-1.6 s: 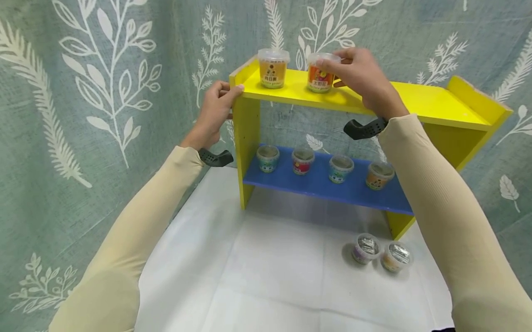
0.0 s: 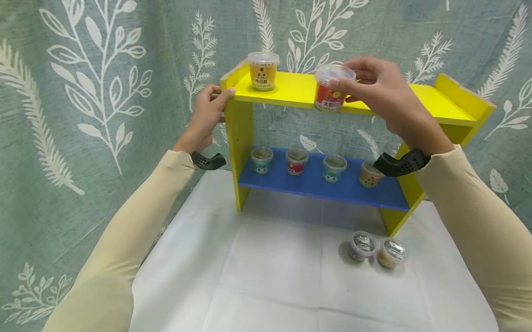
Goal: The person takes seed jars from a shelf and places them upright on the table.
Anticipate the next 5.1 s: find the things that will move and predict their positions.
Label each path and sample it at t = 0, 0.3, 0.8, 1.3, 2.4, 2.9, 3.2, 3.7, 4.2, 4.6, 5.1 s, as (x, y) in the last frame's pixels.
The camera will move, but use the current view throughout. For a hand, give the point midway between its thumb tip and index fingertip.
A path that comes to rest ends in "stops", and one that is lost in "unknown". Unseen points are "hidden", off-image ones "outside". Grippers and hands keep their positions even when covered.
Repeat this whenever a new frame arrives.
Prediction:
seed jar with red-orange flower label: (332, 89) (338, 95) (341, 114) (342, 133) (341, 168) (340, 187) (339, 195) (335, 209) (332, 223) (330, 230) (329, 235)
right hand: (325, 77) (332, 85) (336, 105) (337, 125) (335, 163) (333, 182) (332, 190) (327, 207) (323, 221) (322, 226) (322, 232)

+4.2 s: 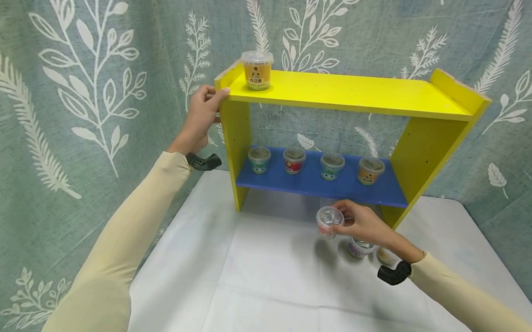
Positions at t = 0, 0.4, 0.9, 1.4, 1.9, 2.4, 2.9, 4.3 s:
seed jar with red-orange flower label: (329, 221) (328, 228) (327, 234) (328, 238) stops
right hand: (321, 219) (320, 224) (320, 230) (318, 235) (320, 235) (321, 223) (320, 195) (288, 110)

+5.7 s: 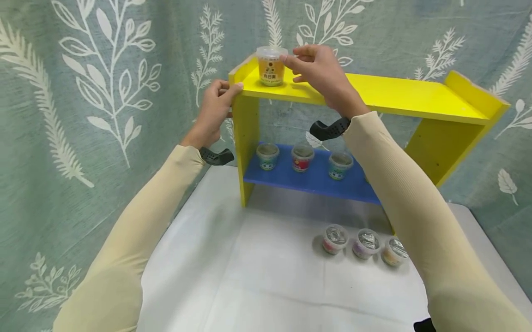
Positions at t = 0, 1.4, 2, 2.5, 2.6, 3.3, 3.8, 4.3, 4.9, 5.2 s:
seed jar with yellow label: (271, 66) (275, 67) (282, 78) (288, 94) (289, 99) (301, 127) (307, 146) (311, 161) (312, 178) (312, 186)
right hand: (277, 57) (267, 56) (275, 66) (283, 83) (283, 88) (296, 119) (302, 138) (306, 154) (307, 171) (306, 179)

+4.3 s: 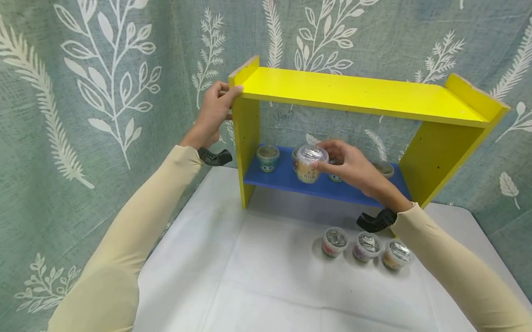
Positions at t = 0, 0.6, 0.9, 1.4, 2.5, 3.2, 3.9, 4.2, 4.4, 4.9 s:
seed jar with yellow label: (310, 163) (312, 180) (312, 187) (311, 202) (309, 226) (307, 234) stops
right hand: (305, 156) (306, 173) (305, 181) (304, 196) (302, 220) (299, 230) (304, 229) (320, 212) (338, 199) (372, 177)

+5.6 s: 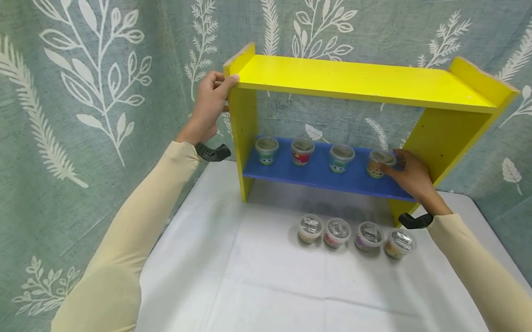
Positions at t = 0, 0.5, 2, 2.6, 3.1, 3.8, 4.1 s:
seed jar with orange dotted label: (380, 164) (380, 164) (377, 171) (362, 177) (350, 184) (333, 190) (325, 192)
right hand: (376, 157) (373, 158) (368, 164) (354, 171) (341, 178) (324, 185) (316, 188)

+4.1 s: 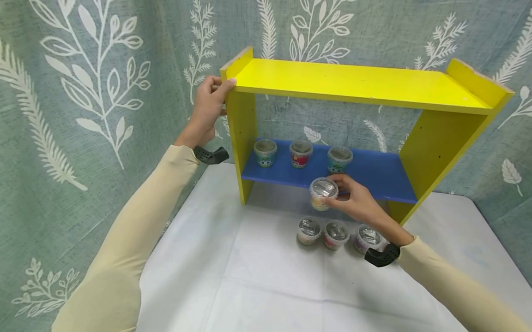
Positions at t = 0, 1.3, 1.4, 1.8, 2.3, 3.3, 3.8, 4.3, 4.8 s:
seed jar with orange dotted label: (322, 194) (291, 205) (288, 206) (283, 215) (282, 221) (280, 231) stops
right hand: (314, 189) (283, 202) (281, 204) (274, 212) (274, 218) (270, 227) (272, 224) (285, 205) (310, 177)

